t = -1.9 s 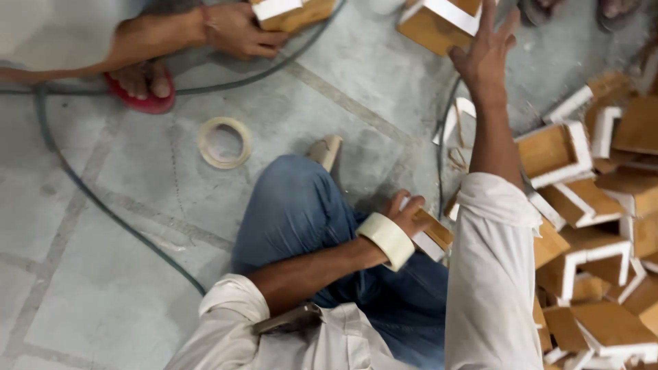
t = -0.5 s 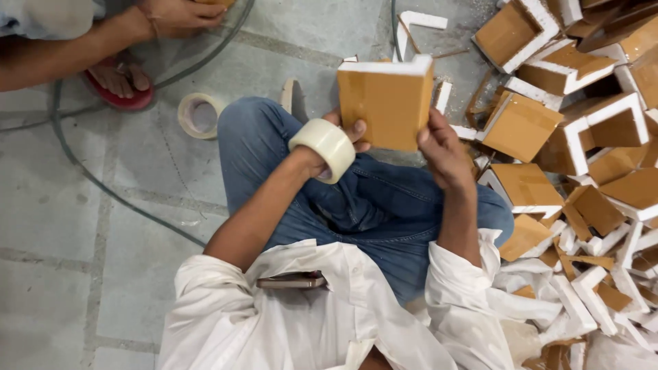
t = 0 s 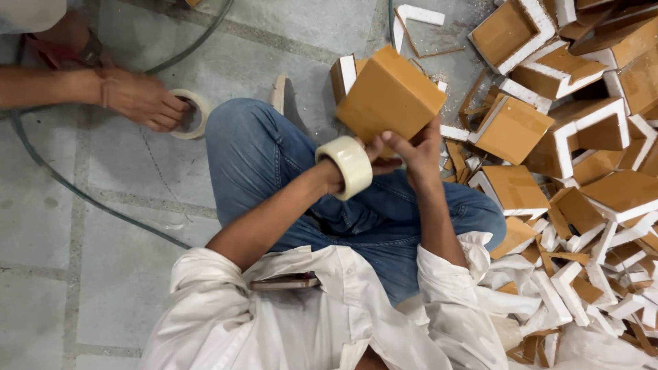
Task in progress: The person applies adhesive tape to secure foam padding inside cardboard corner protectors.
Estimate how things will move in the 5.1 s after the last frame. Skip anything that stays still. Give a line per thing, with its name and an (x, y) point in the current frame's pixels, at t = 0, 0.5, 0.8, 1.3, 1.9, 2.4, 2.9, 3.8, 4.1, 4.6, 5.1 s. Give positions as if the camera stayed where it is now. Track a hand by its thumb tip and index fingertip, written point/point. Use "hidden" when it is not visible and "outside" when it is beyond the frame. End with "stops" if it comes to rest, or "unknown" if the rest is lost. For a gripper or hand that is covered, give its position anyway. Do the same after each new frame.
clear tape roll: (344, 168) (327, 174) (335, 150) (358, 161) (347, 158) (345, 158) (338, 152) (412, 134) (408, 135) (412, 92) (410, 63)
shallow foam-lined cardboard corner piece: (391, 98) (386, 158) (370, 86) (389, 71) (376, 70) (375, 68) (376, 65) (379, 76) stops
deep foam-lined cardboard corner protector: (347, 78) (347, 78) (347, 78) (347, 78) (347, 78) (335, 78) (331, 76) (336, 86) stops
left hand: (379, 137)/(386, 135) (374, 188)/(373, 120) (372, 118)/(347, 85) (394, 131)/(368, 103) (382, 130)/(332, 95) (381, 133)/(334, 96) (368, 121)/(326, 85) (376, 179)/(367, 152) (394, 145)/(376, 122) (331, 84)/(324, 86) (320, 87)/(315, 96)
right hand: (389, 137)/(415, 101) (406, 173)/(386, 125) (389, 119)/(426, 65) (401, 66)/(411, 41) (386, 65)/(391, 41) (382, 65)/(386, 41) (425, 77)/(446, 43) (430, 157)/(443, 125) (430, 159)/(441, 127) (432, 108)/(440, 73) (433, 74)/(427, 49)

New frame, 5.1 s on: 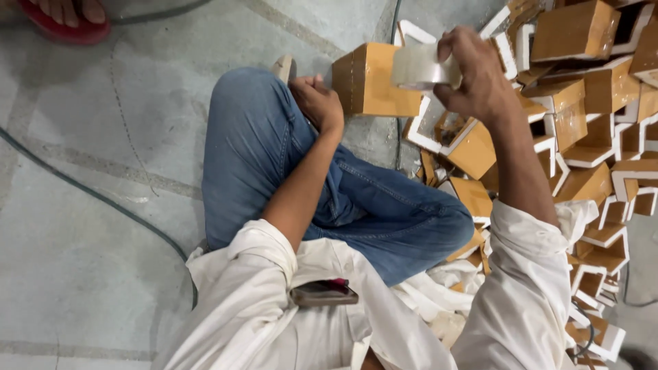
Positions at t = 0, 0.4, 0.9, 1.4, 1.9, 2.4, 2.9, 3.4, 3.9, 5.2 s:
clear tape roll: (424, 68) (419, 68) (420, 69) (416, 70) (422, 62) (424, 62) (426, 68) (451, 72) hidden (418, 114)
shallow foam-lined cardboard corner piece: (387, 80) (387, 80) (387, 80) (390, 78) (406, 74) (421, 84) (411, 79) (419, 72) (441, 75) (414, 86)
deep foam-lined cardboard corner protector: (344, 81) (344, 81) (344, 81) (349, 68) (367, 58) (385, 57) (370, 62) (382, 53) (403, 56) (388, 74)
left hand: (318, 76)/(313, 84) (326, 74)/(319, 81) (329, 82)/(311, 76) (352, 83)/(337, 67) (398, 104)/(390, 60) (405, 106)/(396, 62) (401, 108)/(392, 66) (401, 107)/(394, 62) (408, 108)/(400, 64) (429, 75)/(428, 68)
right hand: (441, 83)/(444, 58) (438, 82)/(442, 59) (436, 81)/(438, 60) (434, 78)/(436, 49) (438, 75)/(443, 53) (412, 75)/(420, 41) (412, 75)/(413, 37) (434, 74)/(440, 48) (436, 83)/(442, 59) (409, 82)/(404, 75)

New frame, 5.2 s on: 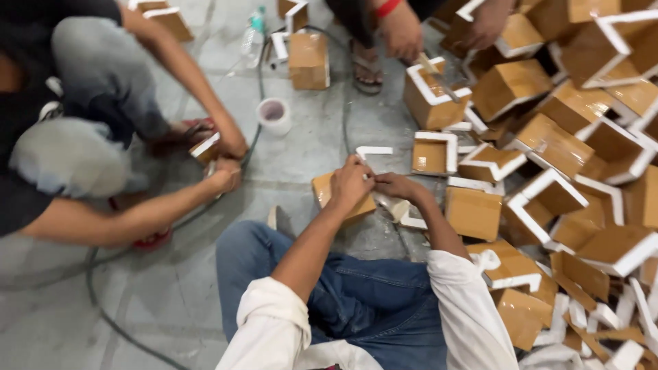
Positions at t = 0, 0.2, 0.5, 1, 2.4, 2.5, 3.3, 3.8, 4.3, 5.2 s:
clear tape roll: (396, 206) (388, 207) (379, 195) (433, 202) (387, 203) (387, 206) (381, 207) (397, 189) (386, 180) (394, 203)
shallow foam-lined cardboard corner piece: (341, 195) (340, 195) (337, 182) (340, 199) (333, 195) (334, 196) (351, 206) (339, 219) (337, 215) (346, 225)
deep foam-lined cardboard corner protector: (318, 198) (318, 199) (320, 193) (349, 221) (346, 220) (347, 220) (317, 193) (366, 204) (364, 201) (367, 198)
left hand: (372, 179)/(370, 175) (372, 179)/(372, 175) (371, 168)/(367, 163) (363, 169)/(365, 169) (332, 231)/(320, 180) (332, 231)/(321, 180) (315, 212)/(290, 181) (349, 226)/(313, 194) (347, 203)/(344, 194) (346, 202)/(343, 202)
right hand: (372, 188)/(370, 184) (375, 185)/(374, 183) (378, 199)/(375, 192) (441, 186)/(433, 184) (382, 193)/(384, 186) (382, 197)/(385, 190) (363, 209)/(374, 198) (377, 193)/(386, 179) (373, 191)/(381, 178) (383, 203)/(402, 197)

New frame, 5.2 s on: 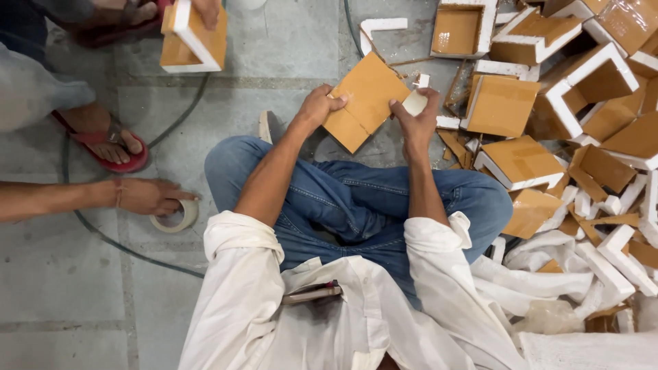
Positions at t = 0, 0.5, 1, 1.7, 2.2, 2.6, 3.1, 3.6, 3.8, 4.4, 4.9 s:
clear tape roll: (414, 104) (389, 59) (378, 104) (337, 143) (337, 148) (333, 144) (328, 96) (354, 88) (355, 90) (355, 90) (349, 89)
shallow foam-lined cardboard corner piece: (347, 128) (348, 122) (353, 109) (354, 104) (355, 107) (348, 98) (336, 92) (334, 91) (333, 91) (330, 91) (343, 98)
deep foam-lined cardboard corner protector: (372, 92) (346, 75) (333, 64) (331, 58) (333, 63) (333, 58) (324, 55) (318, 50) (319, 49) (321, 52) (333, 54)
left hand: (346, 98)/(341, 97) (325, 89)/(322, 95) (320, 85)/(317, 93) (322, 84)/(319, 92) (323, 85)/(323, 91) (324, 82)/(325, 91) (323, 83)/(323, 90) (318, 81)/(317, 87) (317, 80)/(317, 86) (321, 78)/(319, 85) (324, 80)/(322, 89)
right hand: (394, 100)/(418, 90) (368, 67)/(386, 46) (392, 82)/(393, 81) (354, 141)/(353, 132) (354, 130)/(356, 128) (341, 87)/(345, 86) (323, 3)/(325, 6) (335, 33)/(337, 20) (349, 22)/(344, 10) (299, 7)/(324, 4) (328, 104)/(342, 65)

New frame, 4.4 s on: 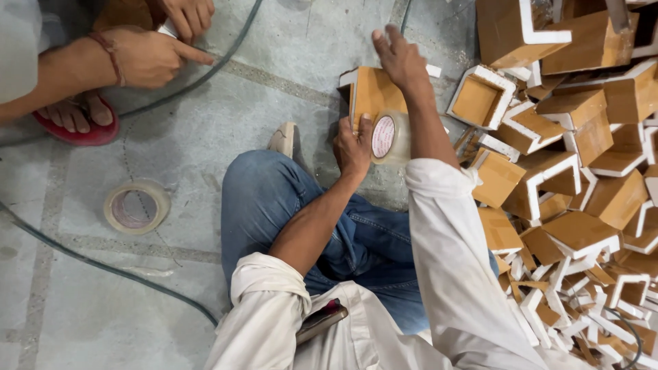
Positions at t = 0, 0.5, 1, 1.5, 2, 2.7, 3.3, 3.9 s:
clear tape roll: (391, 138) (392, 138) (373, 171) (364, 167) (362, 166) (364, 162) stops
shallow foam-lined cardboard corner piece: (368, 129) (375, 138) (382, 146) (379, 143) (384, 141) (383, 143) (388, 139) (387, 138)
left hand: (366, 116)/(357, 118) (363, 115)/(352, 119) (364, 113)/(356, 119) (364, 116)/(356, 120) (401, 134)/(401, 101) (396, 145)/(401, 115) (362, 158)/(389, 100) (362, 164)/(391, 82)
right hand: (370, 41)/(385, 44) (381, 151)/(411, 123) (364, 176)/(405, 157) (360, 175)/(404, 145) (363, 173)/(403, 141) (350, 164)/(377, 141) (360, 162)/(406, 133) (357, 163)/(403, 133)

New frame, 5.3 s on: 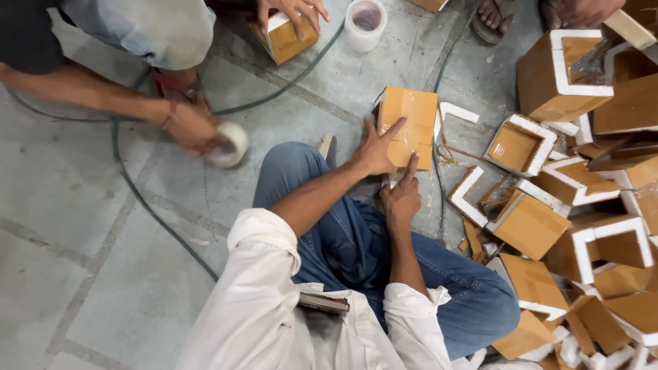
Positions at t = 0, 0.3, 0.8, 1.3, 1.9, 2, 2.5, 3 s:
clear tape roll: (394, 182) (399, 188) (418, 144) (407, 114) (392, 160) (391, 156) (398, 159) hidden
shallow foam-lined cardboard corner piece: (406, 158) (414, 160) (398, 139) (390, 113) (400, 118) (401, 117) (404, 113) (380, 100)
left hand: (397, 174)/(404, 117) (398, 169)/(411, 120) (397, 123)/(391, 101) (384, 90)/(382, 89) (381, 94)/(383, 97) (382, 96)/(384, 98) (402, 142)/(418, 120) (388, 139)/(392, 123)
right hand: (385, 183)/(421, 153) (393, 181)/(431, 155) (410, 152)/(441, 117) (406, 118)/(428, 79) (386, 158)/(427, 132) (384, 158)/(422, 133) (383, 152)/(436, 137) (366, 153)/(387, 143)

